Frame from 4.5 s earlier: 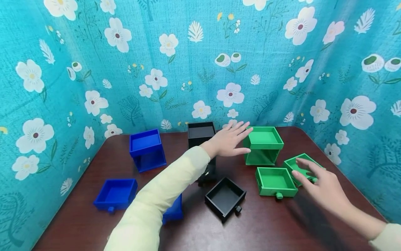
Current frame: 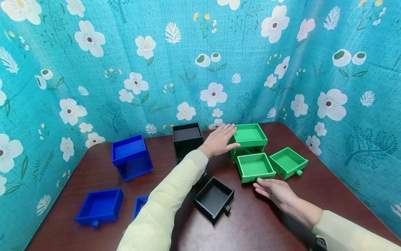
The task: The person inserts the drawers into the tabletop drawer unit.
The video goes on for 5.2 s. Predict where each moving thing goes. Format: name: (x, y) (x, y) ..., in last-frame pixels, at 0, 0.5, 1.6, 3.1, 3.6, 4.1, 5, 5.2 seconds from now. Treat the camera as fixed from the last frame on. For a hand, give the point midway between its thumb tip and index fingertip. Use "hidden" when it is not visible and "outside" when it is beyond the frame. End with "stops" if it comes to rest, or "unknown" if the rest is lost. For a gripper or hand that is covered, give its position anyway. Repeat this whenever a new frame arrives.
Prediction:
green plastic drawer: (256, 167) (253, 165) (252, 162) (250, 160) (250, 158) (249, 156) stops
right hand: (260, 181) (258, 178) (256, 175) (255, 168) (253, 166) (252, 163) (252, 160) (252, 159)

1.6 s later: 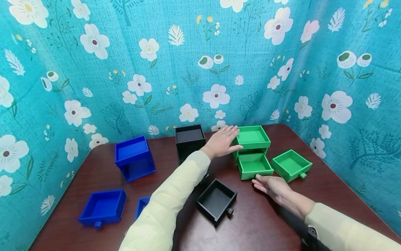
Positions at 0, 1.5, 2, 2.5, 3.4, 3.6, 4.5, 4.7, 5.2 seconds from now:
green plastic drawer: (254, 165) (253, 162) (253, 160) stops
right hand: (259, 177) (257, 170) (256, 168) (255, 165) (254, 162) (255, 161) (270, 175) (278, 181) (297, 186)

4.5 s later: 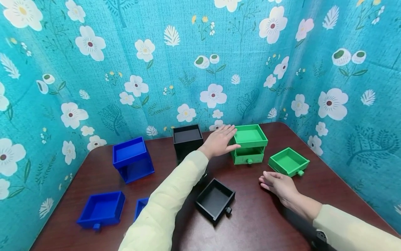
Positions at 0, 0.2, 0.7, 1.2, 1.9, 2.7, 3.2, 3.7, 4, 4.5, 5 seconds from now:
green plastic drawer: (289, 162) (289, 162) (289, 162) (289, 162) (288, 163) (288, 163) (288, 163) (288, 163) (287, 163) (278, 164) (267, 163)
right hand: (268, 173) (276, 179) (295, 184) (305, 178) (305, 174) (301, 173) (301, 174) (301, 175) (297, 176) (289, 177) (278, 176)

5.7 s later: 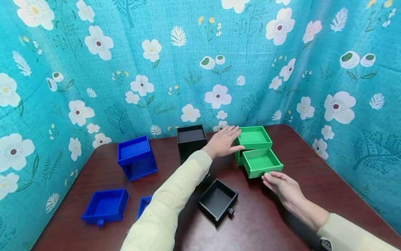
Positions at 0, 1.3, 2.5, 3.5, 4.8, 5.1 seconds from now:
green plastic drawer: (262, 162) (259, 159) (256, 155) (254, 153) stops
right hand: (271, 174) (266, 171) (261, 163) (259, 156) (256, 159) (250, 162)

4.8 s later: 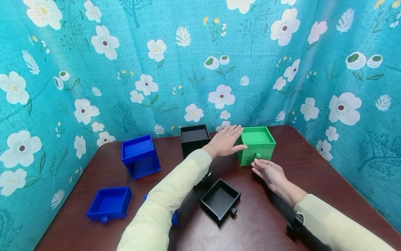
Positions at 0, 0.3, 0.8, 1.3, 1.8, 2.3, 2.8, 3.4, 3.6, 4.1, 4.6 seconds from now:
black plastic drawer: (221, 200) (221, 200) (221, 200) (221, 200) (221, 200) (221, 200) (221, 200) (220, 201) (220, 201) (221, 199) (220, 184)
left hand: (249, 138) (243, 136) (219, 131) (197, 132) (190, 132) unknown
right hand: (259, 160) (254, 162) (238, 165) (230, 179) (245, 193) (244, 207) (237, 212) (234, 212) (234, 212) (235, 212) (233, 198)

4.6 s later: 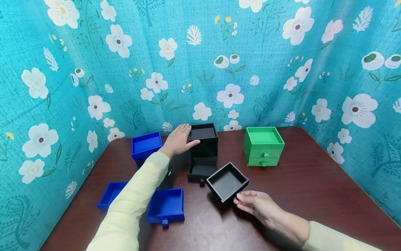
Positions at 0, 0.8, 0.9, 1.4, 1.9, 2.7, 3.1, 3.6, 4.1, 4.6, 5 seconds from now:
black plastic drawer: (227, 183) (216, 161) (213, 160) (207, 158) (205, 155) (204, 153) (204, 153) (204, 152) (204, 150) stops
right hand: (241, 197) (224, 173) (222, 172) (212, 170) (209, 166) (206, 162) (206, 160) (208, 158) (207, 156) (206, 153) (206, 151)

